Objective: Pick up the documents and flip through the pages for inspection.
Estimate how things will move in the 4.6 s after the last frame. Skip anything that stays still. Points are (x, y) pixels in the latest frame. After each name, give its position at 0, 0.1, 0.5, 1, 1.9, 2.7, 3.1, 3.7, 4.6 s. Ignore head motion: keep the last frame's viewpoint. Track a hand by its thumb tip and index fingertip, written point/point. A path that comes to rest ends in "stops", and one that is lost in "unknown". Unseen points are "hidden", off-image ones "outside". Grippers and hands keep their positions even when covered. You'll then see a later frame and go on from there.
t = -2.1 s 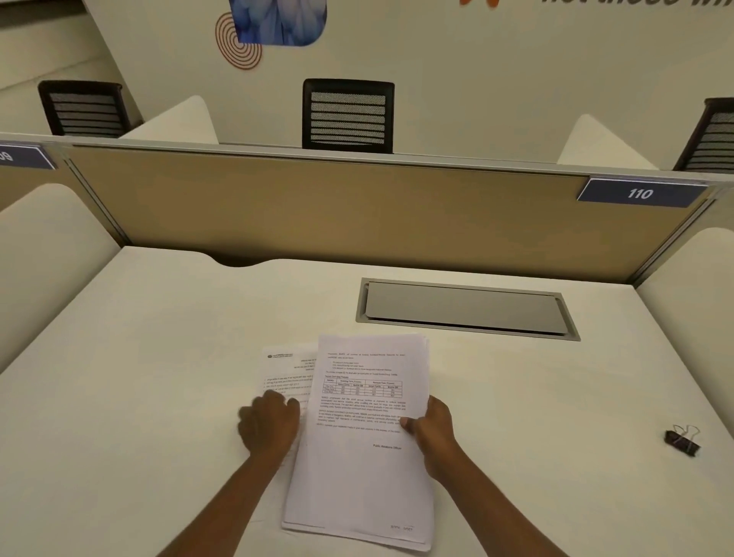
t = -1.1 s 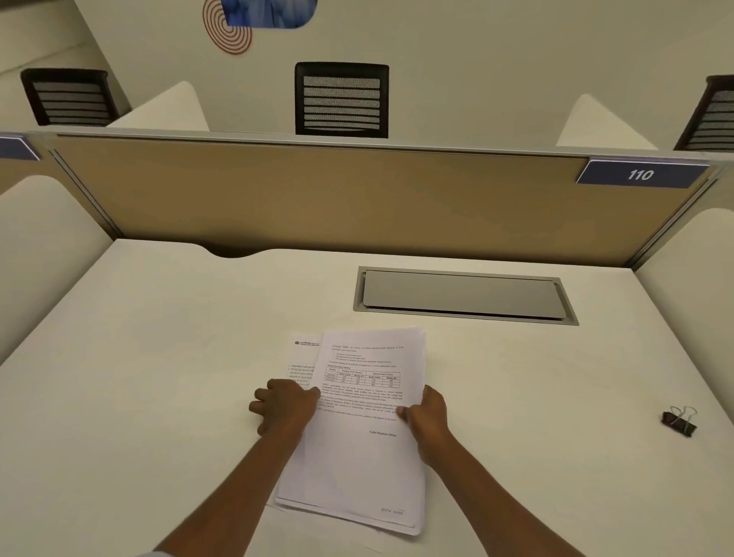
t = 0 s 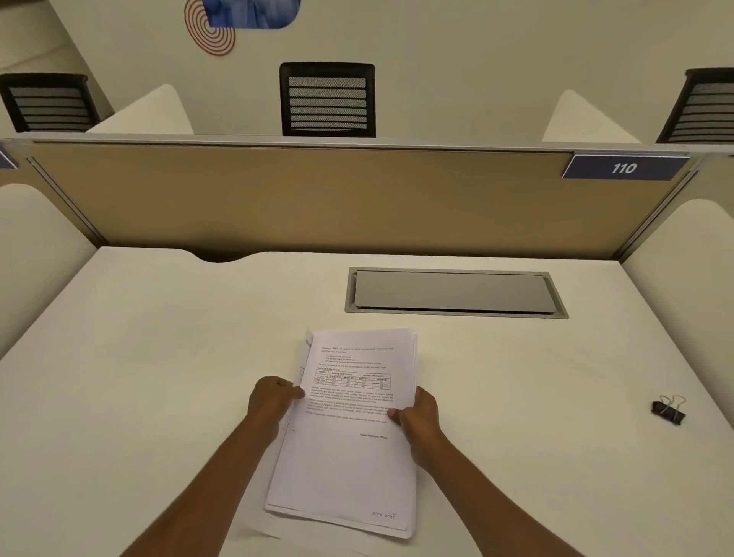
stack of printed documents: (350, 425) (350, 426) (343, 427) (357, 415) (442, 377) (458, 371) (465, 375) (468, 373) (460, 381)
left hand: (304, 398)/(290, 397) (307, 398)/(288, 393) (322, 411)/(325, 389) (330, 415)/(329, 380) (411, 377)/(406, 355) (419, 330)/(399, 327) (418, 267)/(381, 290) (426, 284)/(403, 290) (442, 365)/(428, 336)
right hand: (390, 416)/(393, 390) (390, 417)/(393, 392) (383, 421)/(385, 395) (402, 407)/(399, 379) (483, 398)/(524, 357) (493, 381)/(500, 355) (497, 382)/(505, 355) (497, 392)/(500, 374) (496, 396)/(497, 379)

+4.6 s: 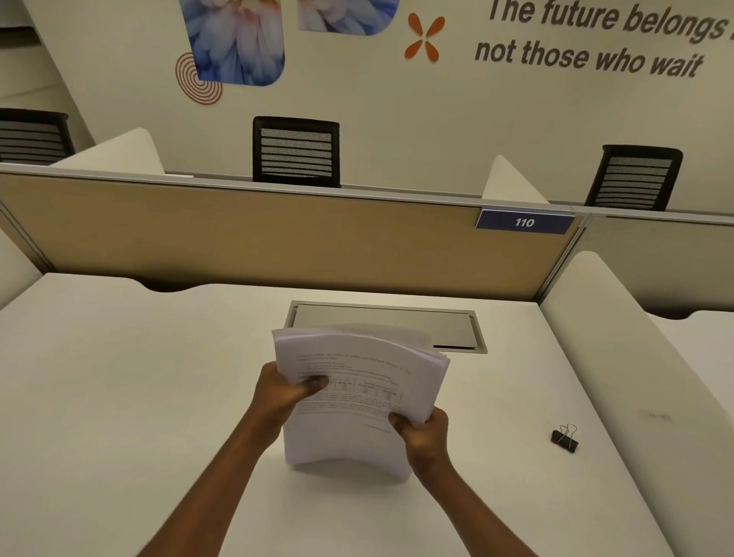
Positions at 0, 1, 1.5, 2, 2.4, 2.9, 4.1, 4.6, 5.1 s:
stack of printed documents: (353, 402) (352, 409) (356, 405) (355, 406) (364, 409) (386, 427) (371, 378) (373, 404) (378, 406)
left hand: (332, 384)/(326, 359) (331, 401)/(322, 366) (331, 407)/(328, 380) (332, 406)/(326, 378) (286, 352)/(279, 327) (335, 388)/(345, 376) (324, 383)/(317, 377) (324, 392)/(314, 388) (307, 356)/(309, 375)
right hand: (390, 417)/(391, 402) (426, 338)/(419, 328) (433, 338)/(418, 337) (389, 403)/(393, 388) (403, 382)/(402, 379) (396, 378)/(392, 377) (425, 401)/(434, 399) (427, 424)/(440, 411) (428, 424)/(440, 409)

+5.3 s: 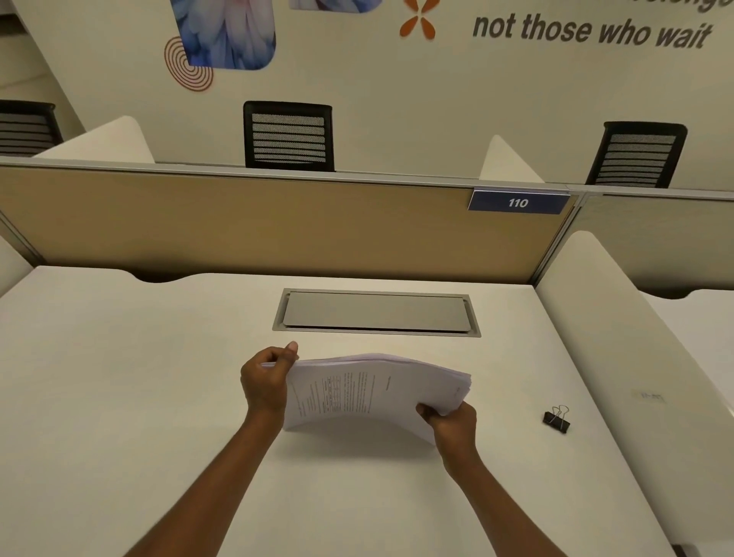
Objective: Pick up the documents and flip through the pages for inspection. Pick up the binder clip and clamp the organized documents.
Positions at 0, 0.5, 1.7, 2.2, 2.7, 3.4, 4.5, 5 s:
stack of printed documents: (366, 392) (365, 389) (365, 377) (367, 380) (383, 351) (396, 340) (413, 343) (418, 388)
left hand: (292, 342)/(297, 364) (314, 394)/(299, 376) (309, 383)/(303, 380) (314, 375)/(309, 371) (266, 318)/(276, 312) (332, 312)/(318, 295) (383, 297)/(380, 281) (392, 337)/(395, 316)
right hand: (417, 409)/(427, 393) (418, 407)/(427, 393) (418, 401)/(426, 395) (420, 410)/(426, 404) (420, 409)/(431, 389) (412, 408)/(430, 377) (503, 382)/(496, 379) (550, 416)/(564, 405)

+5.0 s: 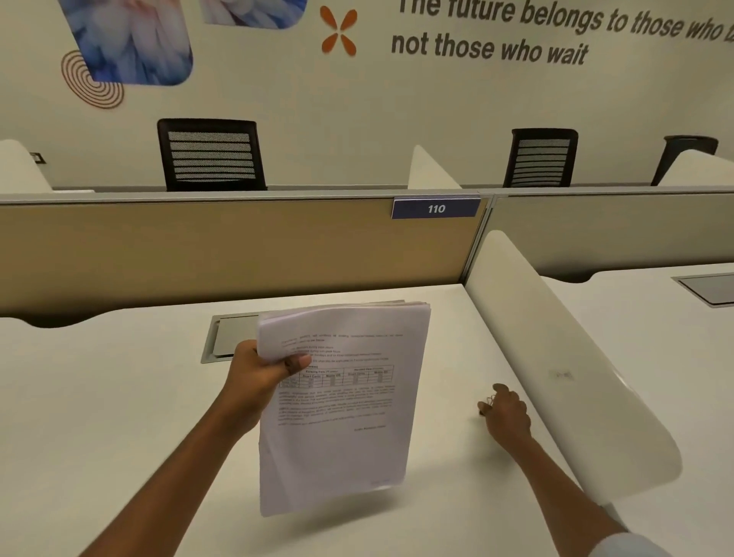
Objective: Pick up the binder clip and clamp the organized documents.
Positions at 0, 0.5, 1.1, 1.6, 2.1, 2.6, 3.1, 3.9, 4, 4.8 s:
stack of printed documents: (341, 407) (338, 404) (330, 413) (320, 427) (313, 439) (311, 441) (307, 446) (308, 452) (308, 452) (313, 455)
black binder clip: (487, 404) (483, 407) (430, 308) (314, 325) (270, 347) (267, 357) (273, 370) (273, 375) (271, 375) (256, 375)
left hand: (310, 358)/(312, 336) (313, 358)/(313, 342) (304, 367)/(303, 348) (296, 381)/(295, 356) (293, 389)/(289, 368) (295, 392)/(291, 371) (294, 394)/(293, 375) (295, 395)/(293, 375) (295, 396)/(293, 376) (291, 398)/(286, 376)
right hand: (484, 407)/(496, 394) (492, 404)/(499, 417) (432, 320)/(444, 284) (323, 341)/(318, 299) (311, 332)/(283, 321) (313, 333)/(288, 331) (309, 343)/(287, 341) (314, 347)/(286, 348) (314, 347)/(284, 345) (270, 377)/(261, 342)

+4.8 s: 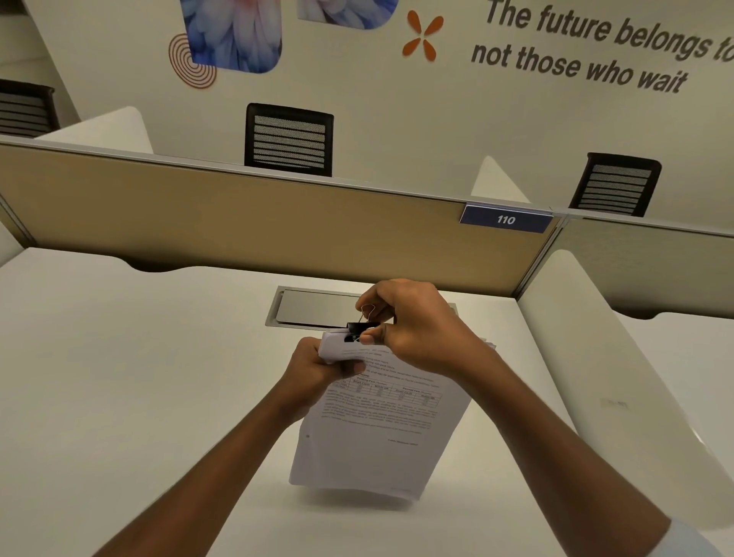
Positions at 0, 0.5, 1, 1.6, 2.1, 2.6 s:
stack of printed documents: (378, 416) (385, 415) (387, 380) (410, 394) (451, 416) (498, 424)
black binder clip: (360, 330) (359, 326) (337, 286) (361, 286) (418, 313) (460, 338)
left hand: (364, 363)/(363, 343) (362, 360)/(364, 340) (350, 336)/(355, 314) (372, 336)/(370, 322) (409, 383)/(410, 371) (451, 398)/(463, 393)
right hand: (362, 337)/(356, 306) (354, 337)/(351, 294) (427, 351)/(492, 306) (447, 386)/(454, 370) (483, 408)/(486, 392) (521, 412)/(525, 402)

